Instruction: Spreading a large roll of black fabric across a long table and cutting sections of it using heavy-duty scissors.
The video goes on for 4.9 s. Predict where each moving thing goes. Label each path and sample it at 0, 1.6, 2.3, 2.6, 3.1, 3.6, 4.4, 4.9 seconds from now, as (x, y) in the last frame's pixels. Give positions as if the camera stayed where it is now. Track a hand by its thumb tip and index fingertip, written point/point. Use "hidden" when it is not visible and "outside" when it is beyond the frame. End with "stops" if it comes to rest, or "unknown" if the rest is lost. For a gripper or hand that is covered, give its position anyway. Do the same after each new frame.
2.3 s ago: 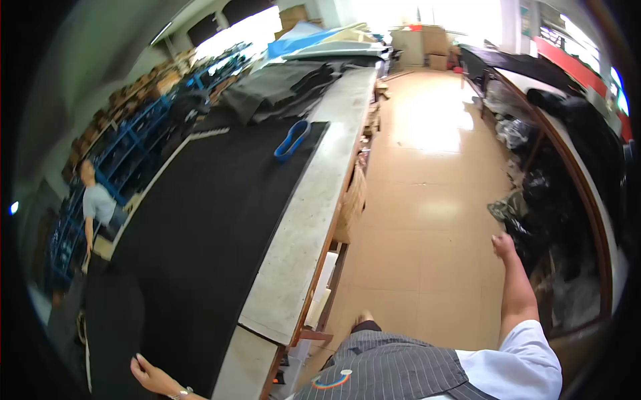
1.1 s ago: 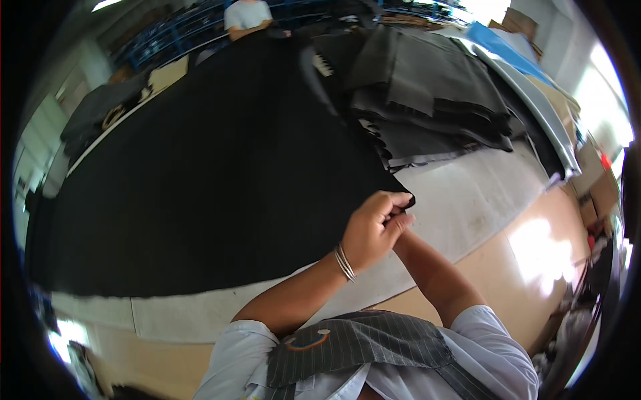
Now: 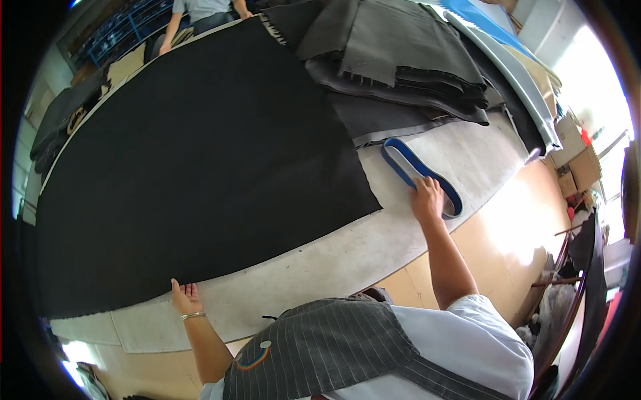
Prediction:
black fabric sheet: (205, 165) (196, 176) (200, 171) (202, 173) (94, 194) stops
blue sole-shaped cutting die: (422, 178) (423, 178) (423, 178) (423, 178) (423, 178) (391, 159) hidden hidden
left hand: (170, 278)/(176, 280) (158, 267)/(158, 278) (159, 270)/(154, 279) (152, 278)/(139, 294) (251, 263)/(240, 242) (259, 260)/(247, 242) (244, 299)/(240, 289) (220, 367)/(216, 355)
right hand: (410, 190)/(416, 183) (351, 188)/(359, 186) (350, 192)/(360, 190) (350, 193)/(362, 192) (405, 194)/(418, 185) (408, 191)/(414, 183) (253, 211)/(253, 201) (153, 286)/(145, 280)

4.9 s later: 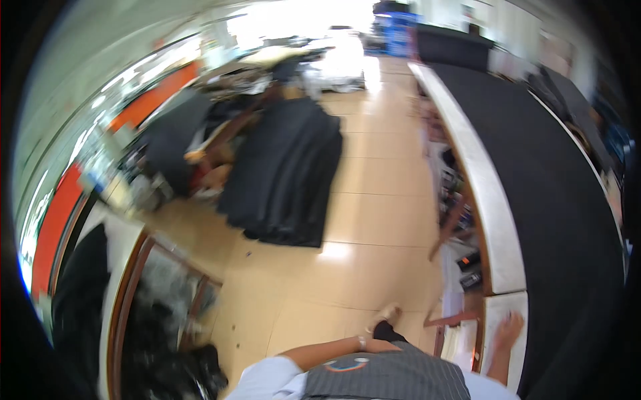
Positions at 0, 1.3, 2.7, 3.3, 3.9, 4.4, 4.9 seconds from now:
black fabric sheet: (556, 205) (522, 180) (520, 194) (499, 183) (493, 144) (492, 131) (476, 126)
left hand: (392, 356)/(404, 353) (361, 125)/(362, 129) (454, 107)/(448, 115) (452, 118)/(443, 121) (427, 125)/(434, 123) (361, 103)/(359, 103) (388, 85)/(388, 86)
right hand: (504, 321)/(512, 314) (501, 191)/(502, 194) (487, 201)/(488, 201) (488, 208)/(491, 209) (446, 133)/(453, 129) (453, 129)/(460, 131) (463, 145)/(468, 149)

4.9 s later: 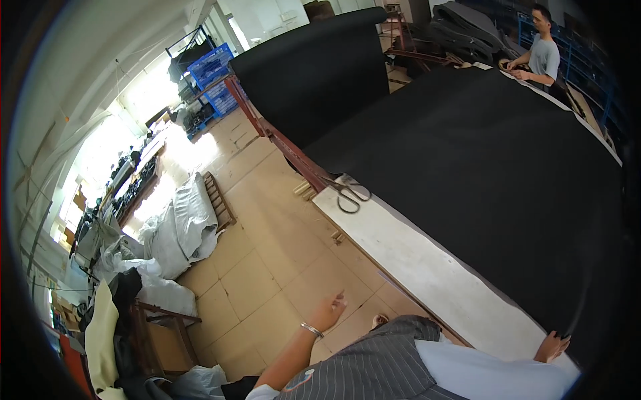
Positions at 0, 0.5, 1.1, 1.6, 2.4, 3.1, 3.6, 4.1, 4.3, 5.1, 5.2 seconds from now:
black fabric sheet: (471, 175) (473, 172) (443, 152) (446, 147) (419, 126) (433, 154) (435, 156) (440, 158) (424, 150) (421, 134) (420, 134)
large metal scissors: (343, 191) (343, 191) (343, 191) (343, 191) (343, 191) (340, 182) (343, 190) (341, 203) (338, 208) (330, 167) (331, 166)
left hand: (346, 303)/(341, 291) (311, 211)/(314, 214) (341, 177)/(346, 192) (331, 134)/(333, 130) (326, 112)/(333, 119) (340, 155)/(341, 163) (340, 166)/(338, 172) (334, 173)/(330, 179) (334, 177)/(339, 171) (361, 178)/(362, 178) (362, 178)/(363, 178)
right hand: (558, 331)/(567, 335) (529, 313)/(537, 312) (448, 224)/(444, 239) (446, 214)/(437, 221) (343, 176)/(367, 173) (348, 202)/(359, 197) (355, 218)/(362, 210) (347, 230)/(355, 227) (334, 234)/(348, 233) (342, 178)/(327, 203) (343, 177)/(330, 203)

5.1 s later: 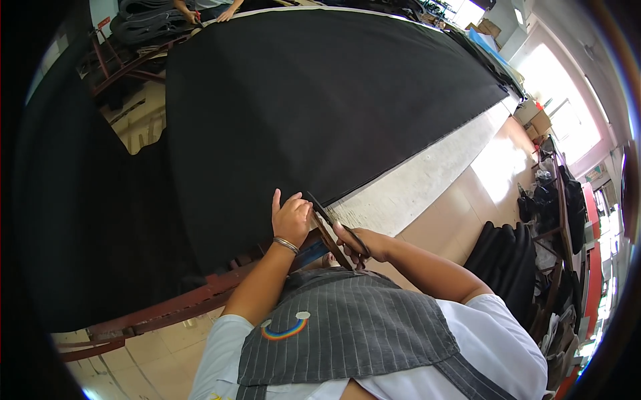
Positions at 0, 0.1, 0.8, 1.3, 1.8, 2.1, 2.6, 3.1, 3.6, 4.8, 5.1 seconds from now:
black fabric sheet: (301, 110) (299, 110) (293, 111) (281, 102) (233, 62) (199, 44) (179, 67) (187, 63) (216, 151) (223, 145) (219, 146)
large metal scissors: (334, 228) (332, 226) (323, 217) (295, 159) (265, 105) (245, 84) (237, 61) (241, 88) (348, 237) stops
left hand: (310, 207)/(310, 206) (310, 207)/(310, 205) (303, 203)/(304, 199) (280, 204)/(280, 200) (236, 226)/(233, 217) (194, 260)/(191, 257) (133, 326)/(147, 332) (200, 263)/(204, 259) (274, 250)/(275, 245) (265, 244)/(267, 239) (265, 243)/(267, 237)
right hand: (337, 223)/(344, 258) (333, 221)/(343, 254) (321, 208)/(333, 235) (291, 147)/(308, 177) (259, 97)/(272, 122) (240, 76)/(251, 98) (231, 50)/(238, 63) (236, 91)/(250, 100) (363, 246)/(357, 236) (324, 199)/(319, 189) (323, 199)/(321, 187)

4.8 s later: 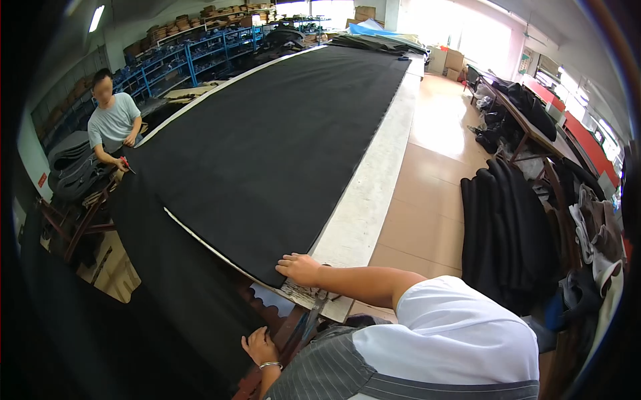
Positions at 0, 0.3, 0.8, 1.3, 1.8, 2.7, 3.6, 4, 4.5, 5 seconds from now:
black fabric sheet: (185, 275) (183, 277) (180, 279) (179, 279) (175, 278) (174, 260) (175, 267) (182, 278) stops
left hand: (267, 335)/(266, 330) (267, 334)/(265, 328) (268, 334)/(267, 329) (268, 333)/(267, 330) (270, 331)/(269, 327) (227, 327)/(233, 334) (240, 333)/(241, 337) (257, 328)/(256, 332) (270, 324)/(265, 326) (271, 325)/(266, 327)
right hand: (288, 275)/(280, 269) (288, 276)/(281, 267) (355, 248)/(354, 236) (358, 242)/(355, 237) (363, 241)/(358, 235) (356, 262)/(351, 251) (431, 286)/(431, 286) (419, 288)/(421, 287) (404, 286)/(405, 287) (403, 278)/(405, 279)

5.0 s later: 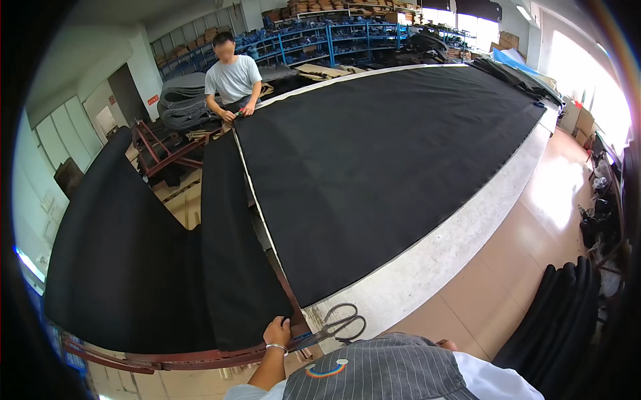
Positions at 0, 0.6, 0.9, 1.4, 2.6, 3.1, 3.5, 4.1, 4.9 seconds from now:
black fabric sheet: (235, 245) (234, 242) (232, 241) (228, 231) (236, 220) (232, 229) (234, 242) stops
right hand: (432, 345)/(435, 346) (437, 340)/(439, 340) (461, 293)/(463, 288) (444, 250)/(448, 245) (448, 245)/(453, 240) (446, 245)/(451, 239) (452, 246)/(456, 241) stops

